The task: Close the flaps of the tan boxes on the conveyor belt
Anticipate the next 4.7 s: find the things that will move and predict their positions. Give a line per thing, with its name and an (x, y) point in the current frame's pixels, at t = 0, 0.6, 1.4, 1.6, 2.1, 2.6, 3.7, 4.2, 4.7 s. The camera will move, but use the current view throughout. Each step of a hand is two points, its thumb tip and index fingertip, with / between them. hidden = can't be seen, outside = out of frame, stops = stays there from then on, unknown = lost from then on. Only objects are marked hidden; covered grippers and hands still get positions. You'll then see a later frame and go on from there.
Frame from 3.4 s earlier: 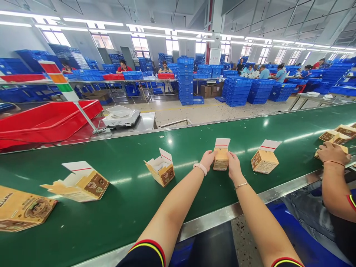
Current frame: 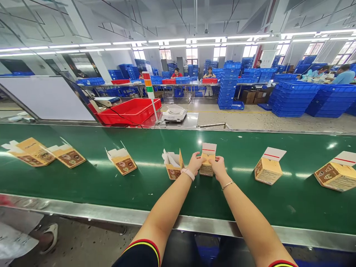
tan cardboard box: (207, 163) (218, 163) (272, 165) stops
tan cardboard box: (174, 167) (174, 167) (205, 161) (207, 161) (214, 164) (222, 164) (241, 163) stops
tan cardboard box: (123, 162) (123, 162) (123, 162) (123, 162) (123, 162) (123, 162) (183, 165) (221, 166) (221, 166)
tan cardboard box: (68, 156) (68, 156) (68, 156) (68, 156) (68, 156) (68, 156) (68, 156) (120, 155) (140, 165)
left hand: (207, 159)/(200, 152) (219, 158)/(212, 154) (204, 162)/(203, 156) (205, 164)/(207, 156) (211, 159)/(210, 158) (217, 157)/(214, 156) (187, 163)/(183, 157) (131, 151)/(106, 150) (155, 161)/(143, 153)
right hand: (208, 160)/(214, 157) (224, 158)/(229, 156) (204, 167)/(209, 155) (205, 171)/(207, 158) (215, 158)/(220, 160) (226, 159)/(235, 157) (189, 162)/(193, 158) (179, 183)/(182, 175) (165, 181)/(163, 166)

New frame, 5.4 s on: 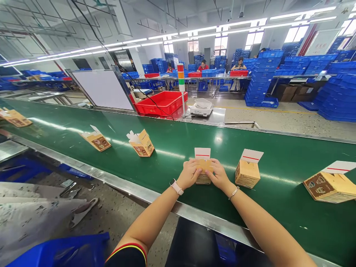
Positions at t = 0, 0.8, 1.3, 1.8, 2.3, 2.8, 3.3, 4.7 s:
tan cardboard box: (203, 169) (259, 185) stops
tan cardboard box: (143, 145) (143, 145) (157, 148) (187, 168) (201, 162) (220, 170) (230, 176) (266, 182)
tan cardboard box: (98, 141) (98, 141) (98, 141) (98, 141) (98, 141) (98, 141) (98, 141) (154, 152)
left hand: (204, 170)/(204, 172) (206, 162)/(205, 163) (165, 151)/(143, 143) (190, 173)/(174, 157) (199, 174)/(195, 147) (213, 176)/(215, 161) (226, 167)/(220, 161) (159, 152)/(149, 144)
right hand: (204, 170)/(203, 172) (226, 162)/(228, 162) (196, 201)/(193, 195) (192, 179)/(195, 161) (198, 186)/(204, 167) (222, 178)/(224, 163) (230, 168)/(233, 168) (215, 189)/(215, 181)

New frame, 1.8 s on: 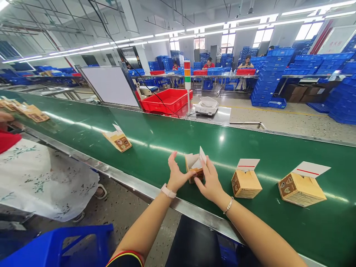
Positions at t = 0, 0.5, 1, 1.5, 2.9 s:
tan cardboard box: (195, 168) (209, 162) (226, 171) (235, 177) (274, 185)
tan cardboard box: (120, 141) (120, 141) (120, 141) (120, 141) (160, 149)
left hand: (195, 172)/(179, 155) (203, 174)/(200, 146) (218, 176)/(220, 161) (230, 167)/(225, 161) (164, 149)/(154, 142)
right hand: (196, 178)/(200, 160) (202, 185)/(208, 167) (227, 179)/(229, 164) (235, 169)/(238, 169) (220, 189)/(220, 182)

